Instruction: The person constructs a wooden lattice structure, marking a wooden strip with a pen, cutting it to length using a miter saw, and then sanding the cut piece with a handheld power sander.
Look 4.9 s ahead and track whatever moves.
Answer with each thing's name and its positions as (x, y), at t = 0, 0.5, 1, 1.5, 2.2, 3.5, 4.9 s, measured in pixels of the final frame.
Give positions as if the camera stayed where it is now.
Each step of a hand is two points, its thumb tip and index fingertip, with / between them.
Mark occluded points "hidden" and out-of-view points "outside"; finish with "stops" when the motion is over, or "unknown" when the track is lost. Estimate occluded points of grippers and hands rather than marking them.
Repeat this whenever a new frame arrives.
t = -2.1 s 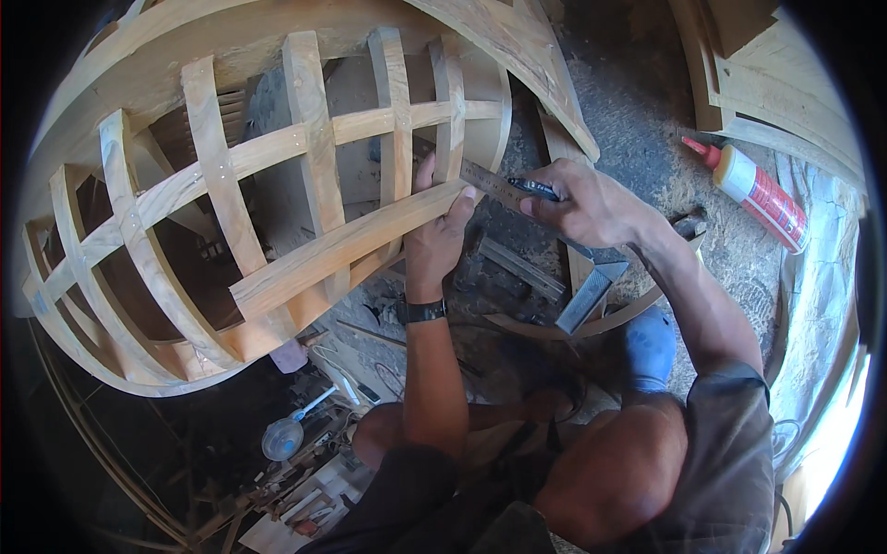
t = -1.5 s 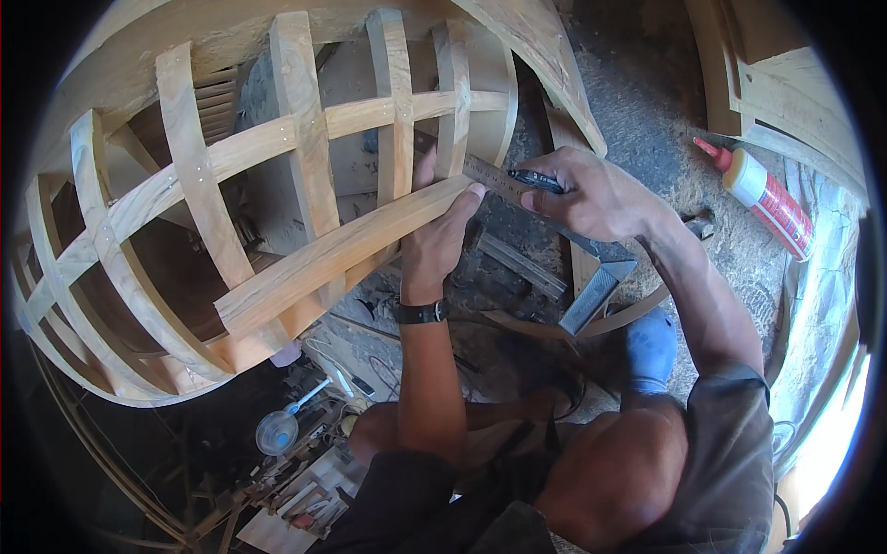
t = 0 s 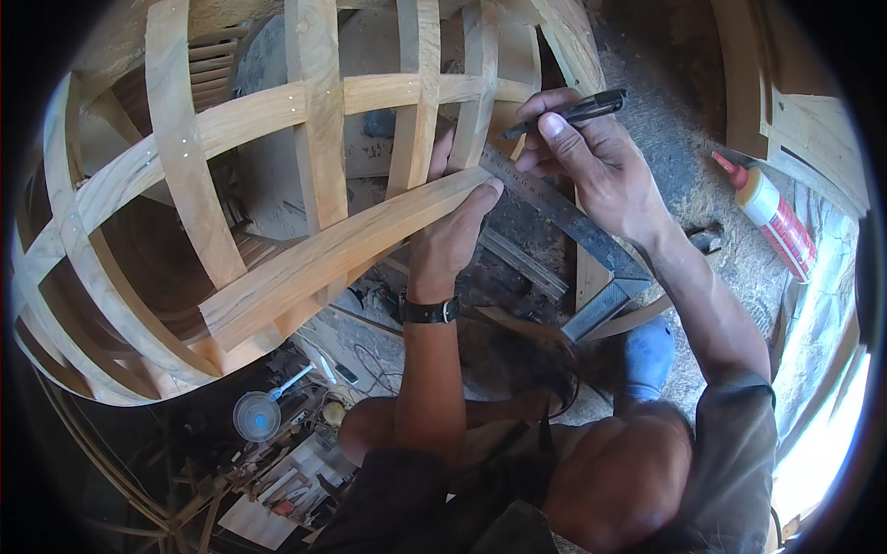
long wooden strip: (345, 252) (345, 252) (345, 251) (343, 253) (345, 251) (408, 305) (360, 263)
black pen: (568, 114) (551, 121) (539, 123) (525, 130) (522, 125) (648, 196) (598, 231)
metal try square: (589, 235) (593, 246) (595, 248) (595, 252) (599, 250) (605, 197) (568, 241)
left hand: (496, 184)/(465, 133) (497, 184)/(470, 135) (500, 183)/(485, 144) (500, 185)/(467, 122) (496, 184)/(461, 125) (497, 217)/(468, 191) (465, 203)/(439, 187)
right hand: (542, 117)/(518, 121) (522, 138)/(513, 130) (512, 144)/(506, 135) (505, 152)/(502, 143) (504, 149)/(501, 142) (633, 198)/(620, 170) (596, 235)/(590, 215)

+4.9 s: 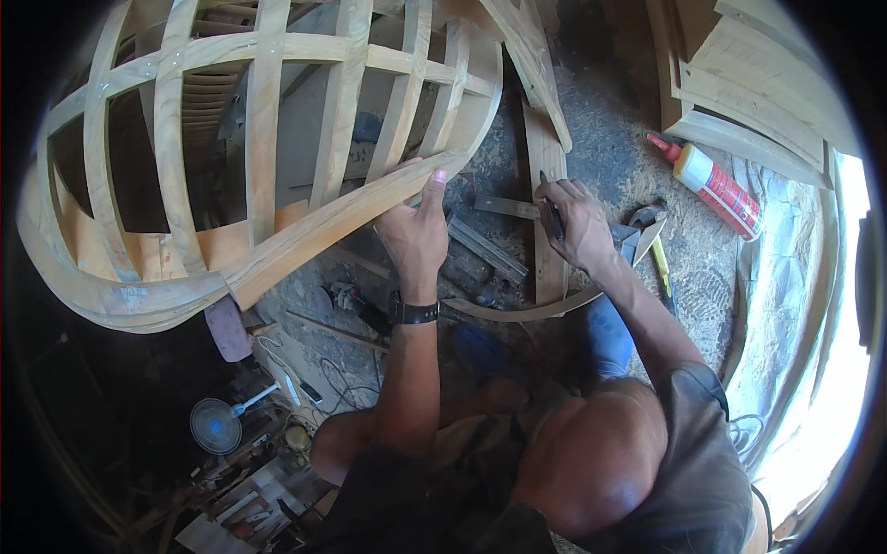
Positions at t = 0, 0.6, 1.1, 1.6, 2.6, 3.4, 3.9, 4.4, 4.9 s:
long wooden strip: (344, 219) (342, 191) (341, 200) (336, 202) (262, 463) (306, 491) (383, 483) (432, 455) (445, 459)
black pen: (552, 208) (556, 172) (519, 131) (502, 119) (439, 271) (278, 415) (331, 449) (359, 458) (351, 478)
metal try square: (524, 211) (617, 222) (617, 222) (617, 222) (617, 222) (617, 222) hidden hidden hidden
left hand: (437, 172)/(417, 162) (448, 157)/(426, 152) (447, 157)/(425, 155) (444, 159)/(422, 155) (265, 466)/(262, 449) (304, 482)/(294, 473) (384, 471)/(382, 460) (459, 471)/(466, 472) (461, 473)/(476, 477)
right hand: (550, 212)/(544, 193) (526, 166)/(527, 160) (484, 139)/(485, 141) (469, 135)/(472, 140) (417, 284)/(417, 283) (304, 426)/(282, 418) (339, 457)/(337, 455) (365, 465)/(366, 461) (363, 519)/(357, 509)

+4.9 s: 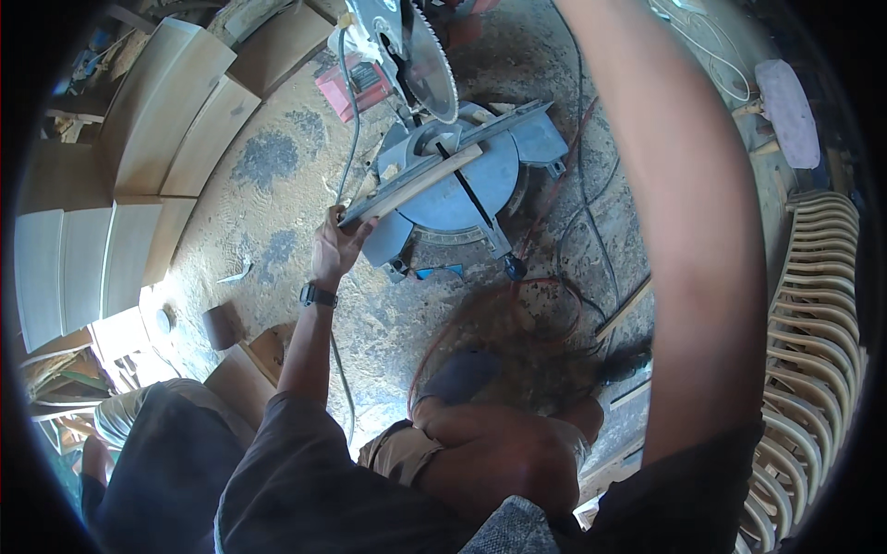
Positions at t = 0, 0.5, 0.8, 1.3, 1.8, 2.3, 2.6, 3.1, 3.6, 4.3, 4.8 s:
long wooden strip: (413, 188) (391, 195) (414, 192) (338, 232) hidden hidden hidden hidden hidden hidden hidden
black pen: (607, 139) (601, 44) (578, 64) (543, 98) (532, 81) (538, 76) (540, 72) (543, 69) (547, 67) (546, 82) (547, 97)
blue miter saw with red handle: (437, 125) (446, 128) (430, 124) (388, 155) (374, 165) (377, 168) (381, 163) (390, 161) (402, 156) (412, 162) (422, 168)
left hand: (375, 222)/(343, 209) (362, 223)/(337, 211) (367, 221)/(341, 212) (348, 219)/(332, 223) (332, 217)/(322, 232) (331, 220)/(319, 233) (321, 220)/(312, 232) (329, 220)/(320, 230) (333, 215)/(320, 239) (326, 217)/(312, 235) (325, 218)/(312, 231)
right hand: outside (517, 7)/(519, 3) outside/(501, 14) (530, 111)/(539, 84) (524, 108)/(528, 90) (525, 121)/(533, 92) (523, 119)/(532, 90) (523, 116)/(534, 89) (526, 110)/(540, 84) (529, 116)/(546, 93) (533, 122)/(553, 98)

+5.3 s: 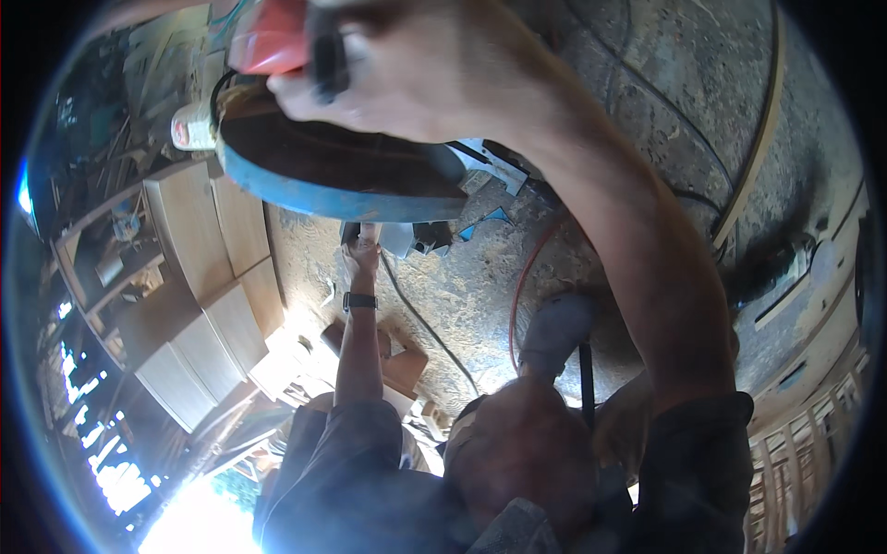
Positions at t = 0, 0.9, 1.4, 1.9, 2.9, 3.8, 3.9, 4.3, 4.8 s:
long wooden strip: (369, 233) (404, 164) (405, 163) (491, 241) (553, 232) (557, 246) stops
black pen: (327, 58) (555, 30) hidden hidden (478, 97) (675, 341) (708, 356) (700, 421) (717, 510)
small wooden block: hidden hidden hidden (468, 76) (471, 83) (631, 263) (668, 275) (703, 347) (740, 369)
blue miter saw with red handle: (344, 166) (332, 201) (304, 169) (342, 138) (388, 108) stops
left hand: (367, 219)/(368, 232) (388, 202)/(386, 197) (385, 200)/(387, 196) (487, 285)/(475, 284) (530, 276)/(526, 251) (622, 286)/(637, 287) (675, 304)/(683, 309) (732, 355)/(724, 358) (749, 428)/(760, 405)
right hand: (298, 93)/(296, 34) (421, 45)/outside (199, 33)/(232, 1) unknown

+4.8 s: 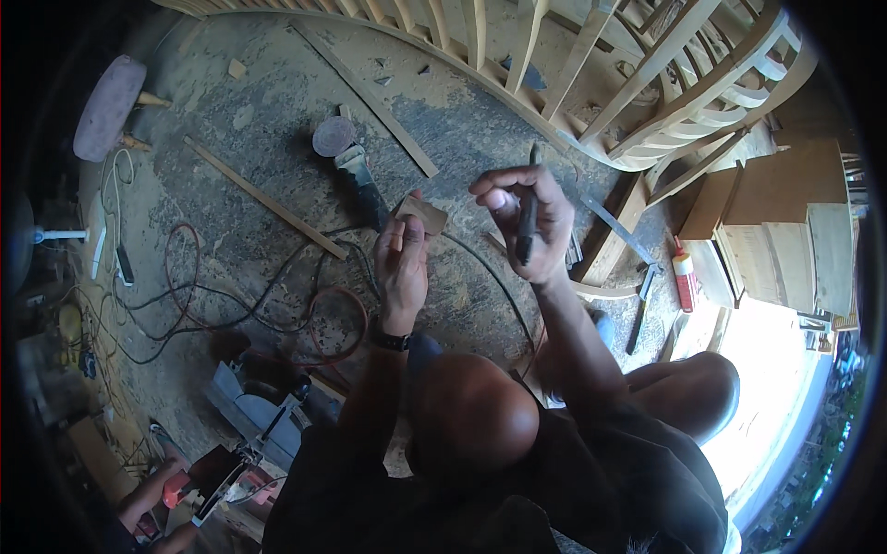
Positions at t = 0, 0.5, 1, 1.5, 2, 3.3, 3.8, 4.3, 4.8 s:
black pen: (528, 208) (645, 287) (642, 206) (638, 182) (631, 175) (631, 177) (630, 185) (630, 181) (644, 193)
small wooden block: (421, 216) (532, 164) (611, 168) (606, 153) (602, 149) (606, 149) (592, 152) (604, 156) hidden
left hand: (410, 220)/(416, 195) (581, 165)/(571, 133) (643, 181)/(639, 175) (637, 168)/(630, 168) (634, 161)/(628, 162) (644, 159)/(626, 145) (628, 160)/(619, 149) (647, 165)/(631, 152) (635, 165)/(638, 156)
right hand: (481, 198)/(487, 185) (642, 305)/(647, 280) (632, 202)/(645, 188) (632, 175)/(641, 165) (625, 171)/(634, 157) (626, 167)/(637, 160) (624, 173)/(634, 167) (630, 176)/(632, 165) (644, 192)/(643, 180)

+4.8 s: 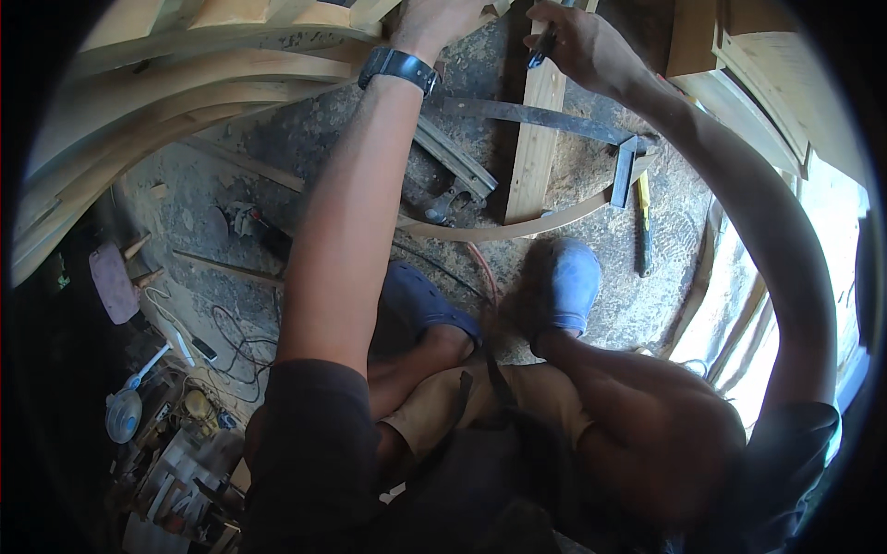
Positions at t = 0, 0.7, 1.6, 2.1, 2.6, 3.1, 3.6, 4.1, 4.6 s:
black pen: (545, 39) (513, 32) (519, 16) (506, 14) (513, 13) (510, 16) (535, 29) (515, 30) (515, 31)
left hand: (494, 9)/outside (501, 3)/outside (499, 3)/outside (500, 1)/outside outside outside outside (482, 11)/outside outside
right hand: (542, 38)/(532, 20) (533, 23)/(517, 12) (503, 21)/outside (491, 16)/outside (501, 17)/outside (487, 12)/outside (531, 20)/outside (501, 14)/outside (505, 14)/(509, 3)

